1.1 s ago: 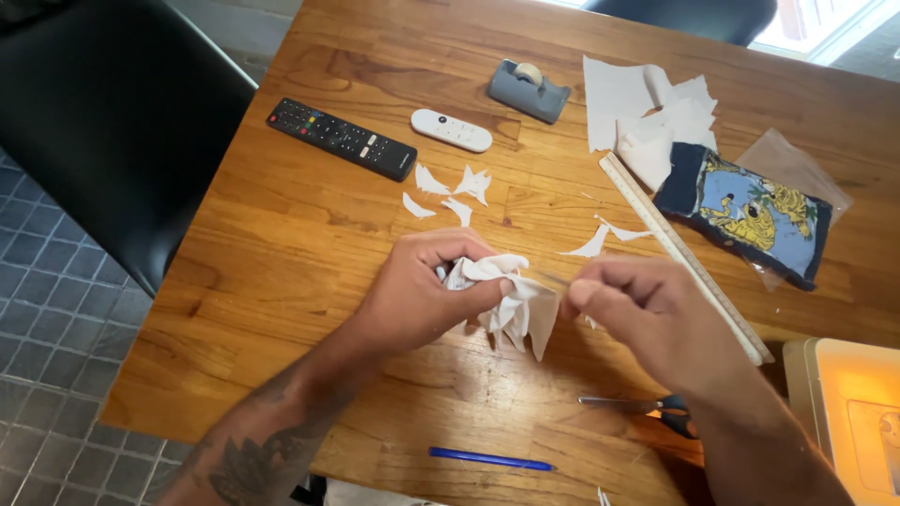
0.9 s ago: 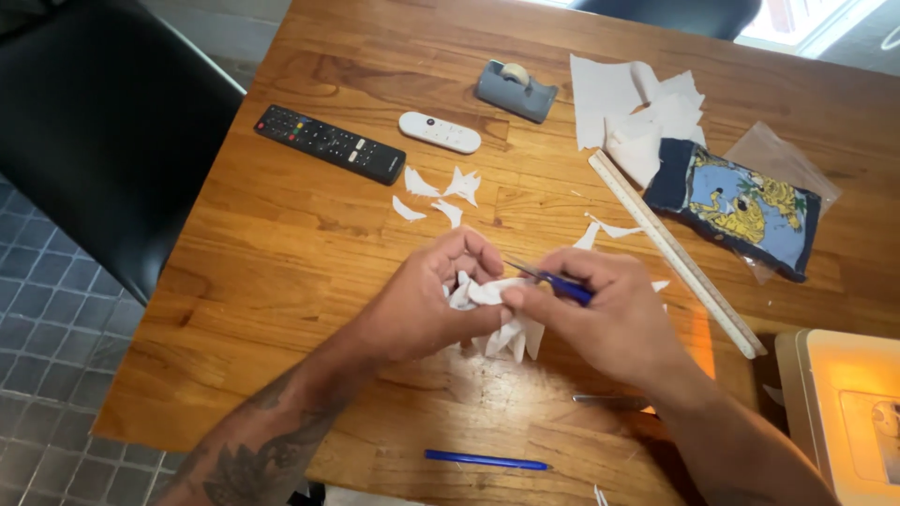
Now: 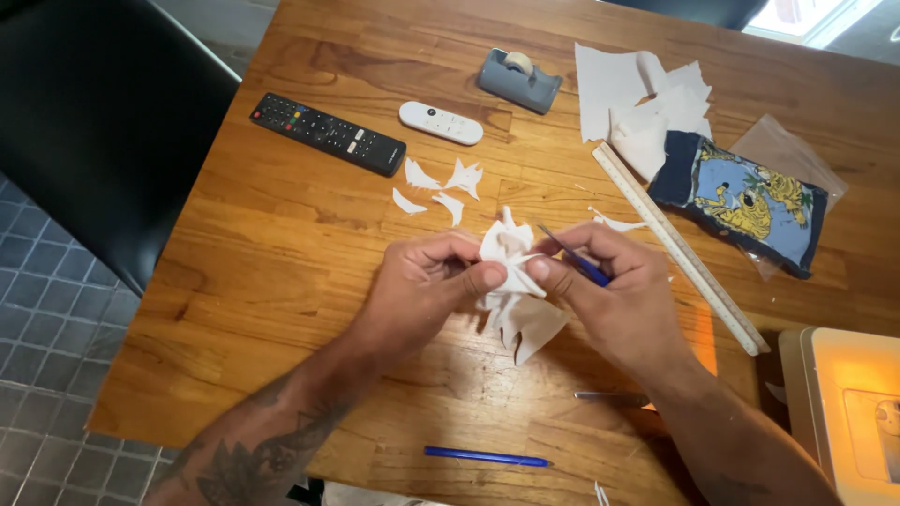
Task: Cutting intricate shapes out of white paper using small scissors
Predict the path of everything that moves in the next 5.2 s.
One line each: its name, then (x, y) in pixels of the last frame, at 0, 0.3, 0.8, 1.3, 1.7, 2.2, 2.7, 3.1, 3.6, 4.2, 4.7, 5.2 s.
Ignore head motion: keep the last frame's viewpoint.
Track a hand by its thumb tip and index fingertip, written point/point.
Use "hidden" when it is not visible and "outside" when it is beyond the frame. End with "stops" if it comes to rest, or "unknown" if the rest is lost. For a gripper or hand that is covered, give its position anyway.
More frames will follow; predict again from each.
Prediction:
crumpled white paper cutout: (509, 267) (508, 258) (502, 254) (505, 271) (503, 275) (502, 278) (499, 289) (496, 287) (477, 276) stops
small blue-handled snips: (579, 260) (587, 253) (580, 250) (571, 270) (568, 257) (576, 254) (561, 269) (570, 267) (552, 289) (530, 282) (527, 282) (523, 276)
left hand: (500, 276)/(494, 274) (493, 266)/(494, 260) (489, 261)/(492, 263) (479, 256)/(490, 195) (481, 264)/(490, 258) (486, 253)/(485, 249) (490, 262)/(494, 255) (501, 274)/(501, 269) (491, 264)/(488, 284) (493, 268)/(492, 284) (494, 269)/(493, 281) (492, 264)/(489, 277)
right hand: (529, 265)/(535, 256) (542, 256)/(550, 244) (544, 246)/(553, 241) (524, 289)/(538, 282) (531, 278)/(539, 274) (535, 265)/(551, 263) (520, 284)/(527, 277) (532, 273)/(538, 265) (582, 276)/(559, 337) (547, 275)/(575, 337) (543, 278)/(579, 333) (535, 280)/(573, 330)

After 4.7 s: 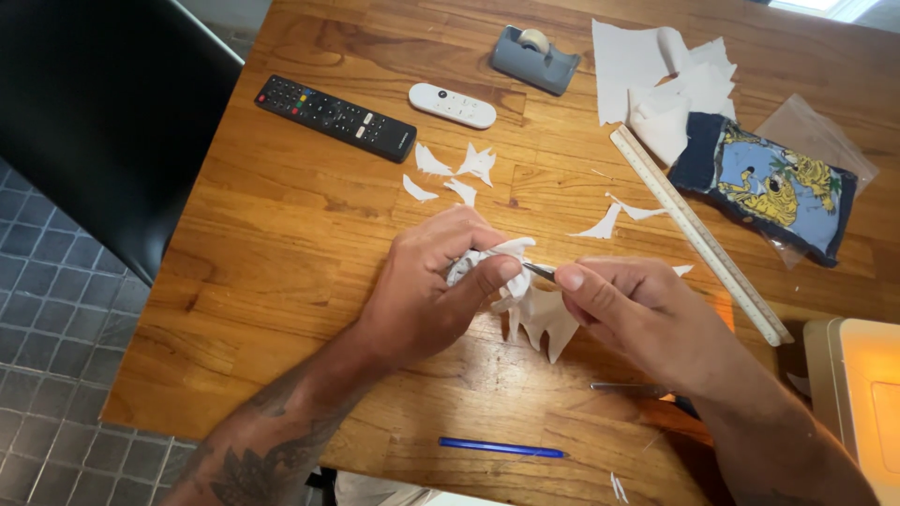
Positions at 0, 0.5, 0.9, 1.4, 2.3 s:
crumpled white paper cutout: (495, 268) (494, 264) (501, 268) (519, 263) (504, 270)
small blue-handled snips: (547, 273) (542, 267) (605, 247) (611, 251) (606, 278)
right hand: (564, 270)/(600, 327) (556, 271)/(594, 323) (552, 271)/(556, 232) (565, 257)/(574, 259) (551, 280)/(561, 275)

